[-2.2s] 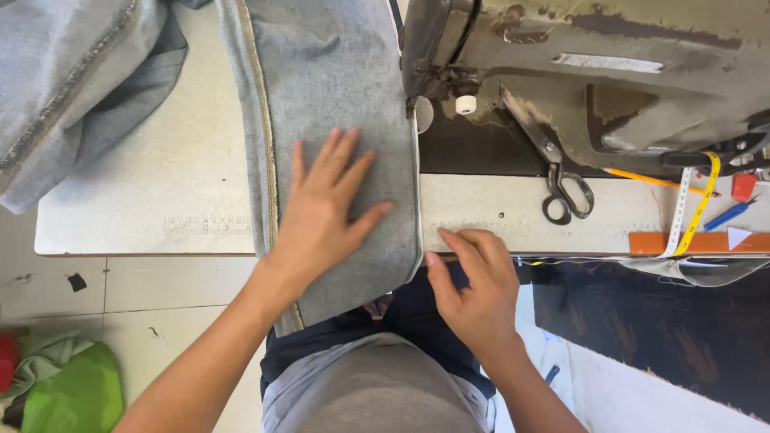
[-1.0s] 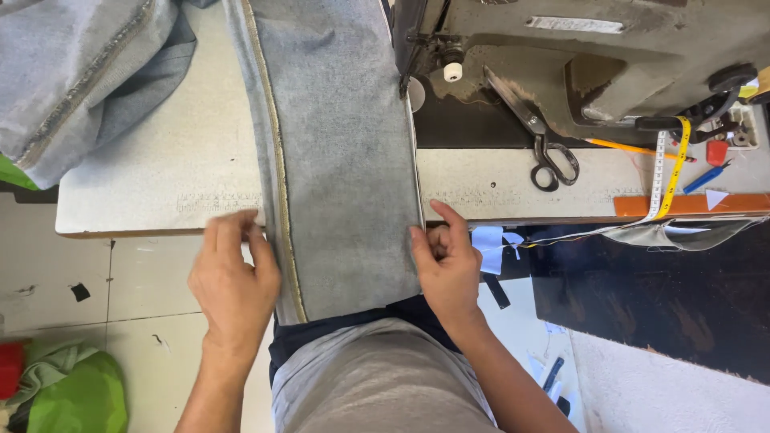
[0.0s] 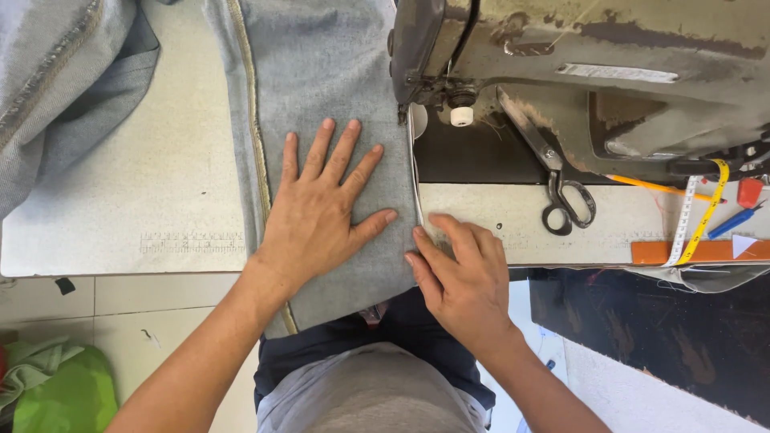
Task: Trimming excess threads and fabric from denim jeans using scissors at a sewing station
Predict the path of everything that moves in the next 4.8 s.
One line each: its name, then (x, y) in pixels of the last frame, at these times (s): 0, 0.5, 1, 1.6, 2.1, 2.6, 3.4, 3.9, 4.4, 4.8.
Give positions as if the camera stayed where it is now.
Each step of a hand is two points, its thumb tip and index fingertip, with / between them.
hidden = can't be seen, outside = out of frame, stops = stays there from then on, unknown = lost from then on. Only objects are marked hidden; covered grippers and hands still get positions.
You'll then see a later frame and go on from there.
light blue denim jeans: (301, 108) (296, 81) (288, 63) (292, 118) (295, 139) (291, 108) (300, 83) (295, 83) (299, 112) (298, 82)
left hand: (395, 213)/(380, 147) (395, 176)/(380, 108) (394, 135)/(381, 66) (207, 304)/(251, 301) (256, 286)/(266, 289) (403, 266)/(381, 198) (413, 195)/(384, 115) (406, 194)/(400, 134) (388, 267)/(383, 257) (378, 276)/(392, 244)
right hand: (409, 253)/(416, 232) (408, 217)/(415, 195) (409, 181)/(415, 155) (424, 293)/(422, 284) (418, 283)/(423, 283) (418, 320)/(426, 296) (434, 268)/(425, 244) (428, 236)/(417, 229) (421, 264)/(416, 252) (432, 254)/(423, 235)

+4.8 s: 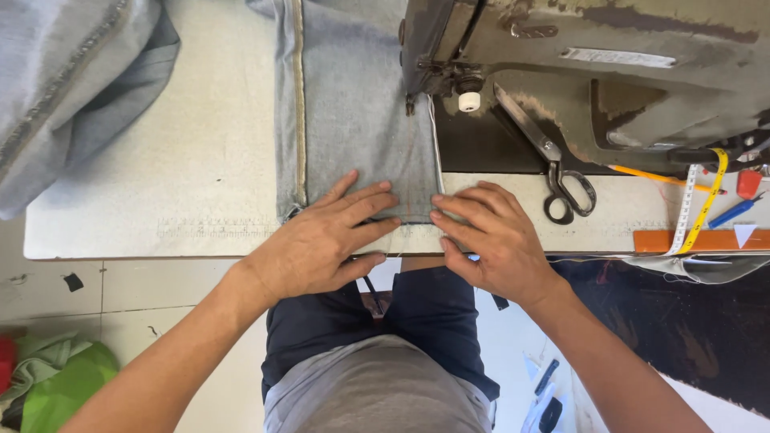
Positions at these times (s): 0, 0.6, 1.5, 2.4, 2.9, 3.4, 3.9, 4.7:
light blue denim jeans: (313, 72) (318, 55) (302, 14) outside outside outside (155, 72) (162, 107)
large metal tailor's scissors: (550, 153) (550, 153) (550, 153) (550, 153) (550, 153) (550, 153) (547, 155) (394, 247)
left hand: (386, 258)/(400, 227) (385, 211)/(398, 175) (377, 168)/(400, 123) (381, 148)/(398, 108) (432, 58)/outside (388, 57)/(386, 26) (265, 139)/(255, 114) (281, 156)/(272, 124)
right hand: (439, 238)/(429, 220) (446, 179)/(436, 168) (491, 153)/(494, 118) (696, 146)/(685, 145) unknown

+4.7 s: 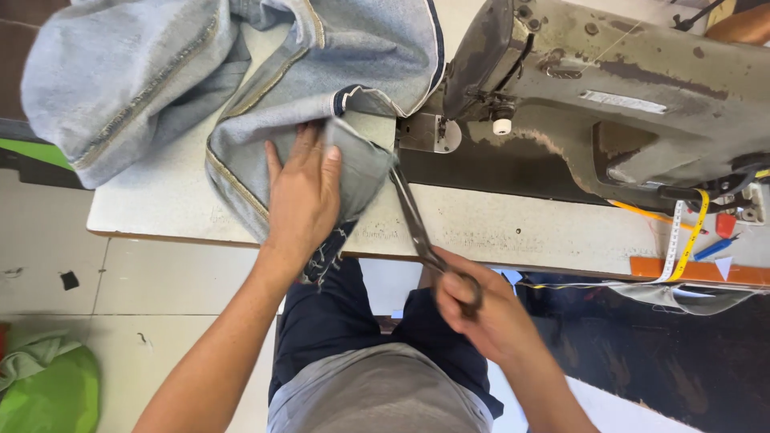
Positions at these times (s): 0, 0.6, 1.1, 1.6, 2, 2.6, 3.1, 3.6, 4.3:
light blue denim jeans: (247, 102) (338, 136) (334, 142) (336, 142) (354, 146) (372, 136) (344, 141) (344, 128) (332, 121)
large metal tailor's scissors: (425, 247) (472, 297) (471, 293) (472, 288) (473, 299) (482, 306) (482, 313) (473, 291) (485, 305)
left hand: (339, 154)/(330, 128) (417, 239)/(411, 164) (416, 241)/(404, 162) (419, 244)/(404, 164) (434, 272)/(422, 189) (420, 169)/(410, 147) (403, 197)/(385, 132) (418, 171)/(410, 116) (435, 174)/(426, 119)
right hand: (446, 280)/(426, 250) (474, 356)/(461, 332) (463, 345)/(455, 306) (463, 339)/(470, 335) (459, 344)/(466, 332) (471, 359)/(476, 357) (462, 368)/(476, 352) (453, 340)/(467, 330) (468, 359)/(482, 352)

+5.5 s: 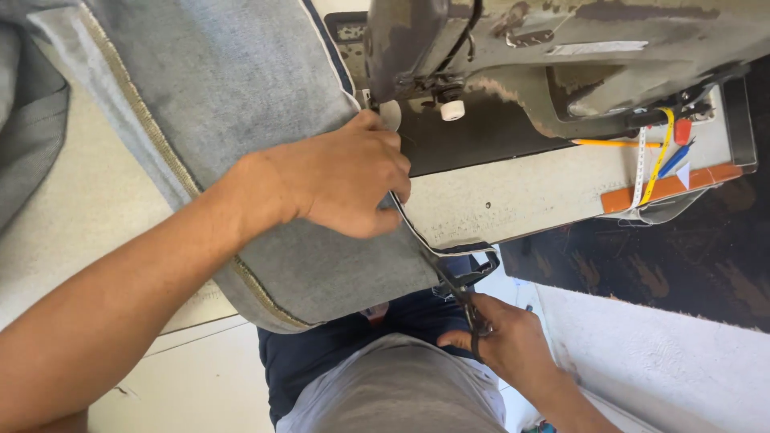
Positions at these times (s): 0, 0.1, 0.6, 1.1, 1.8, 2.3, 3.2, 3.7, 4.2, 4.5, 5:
light blue denim jeans: (241, 120) (244, 115) (248, 109) (228, 112) (219, 103) (214, 91) (136, 252) (151, 305) (140, 283) (140, 283) (159, 251)
large metal tailor's scissors: (454, 286) (451, 285) (454, 277) (451, 262) (435, 237) (438, 242) (526, 165) (502, 116) (512, 167) (405, 304) (427, 370)
narrow denim offcut strip: (481, 255) (481, 255) (481, 255) (481, 255) (481, 255) (481, 255) (524, 277) (500, 275) (509, 302) hidden hidden
left hand: (398, 221)/(384, 213) (401, 215)/(385, 217) (404, 195)/(392, 195) (367, 154)/(371, 167) (343, 138)/(380, 129) (358, 125)/(386, 134) (349, 314)/(339, 272) (384, 326)/(345, 323) (344, 351)/(335, 346) (328, 292)/(312, 279) (289, 76)/(280, 98)
right hand: (441, 342)/(466, 305) (441, 341)/(469, 309) (441, 343)/(463, 311) (438, 326)/(453, 303) (418, 299)/(441, 285) (421, 297)/(445, 294) (533, 221)/(536, 174) (484, 142)/(513, 99) (508, 180)/(502, 164) (385, 322)/(380, 294) (395, 368)/(393, 353)

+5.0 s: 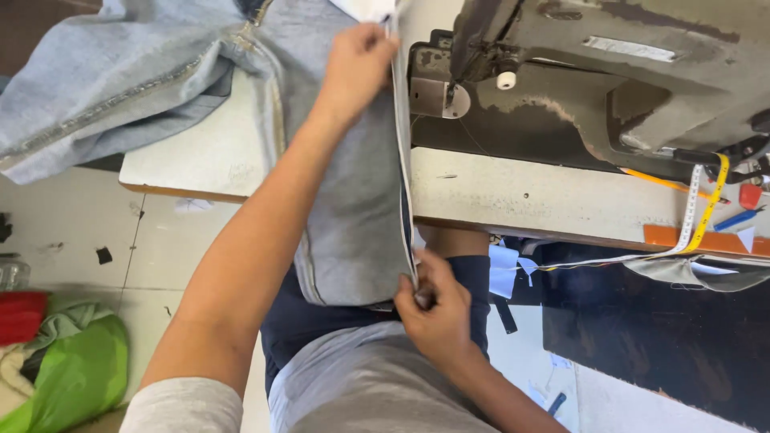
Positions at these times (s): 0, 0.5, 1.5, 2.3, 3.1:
light blue denim jeans: (277, 102) (221, 97) (248, 153) (268, 160) (267, 159)
large metal tailor's scissors: (423, 293) (373, 246) (328, 265) (346, 272) (334, 280)
left hand: (391, 42)/(380, 56) (337, 184)/(334, 152) (236, 260)/(243, 269) (285, 259)/(288, 258) (296, 281)/(281, 269)
right hand: (398, 285)/(400, 266) (331, 264)/(314, 239) (280, 256)/(298, 249) (332, 267)/(331, 278) (307, 278)/(320, 282)

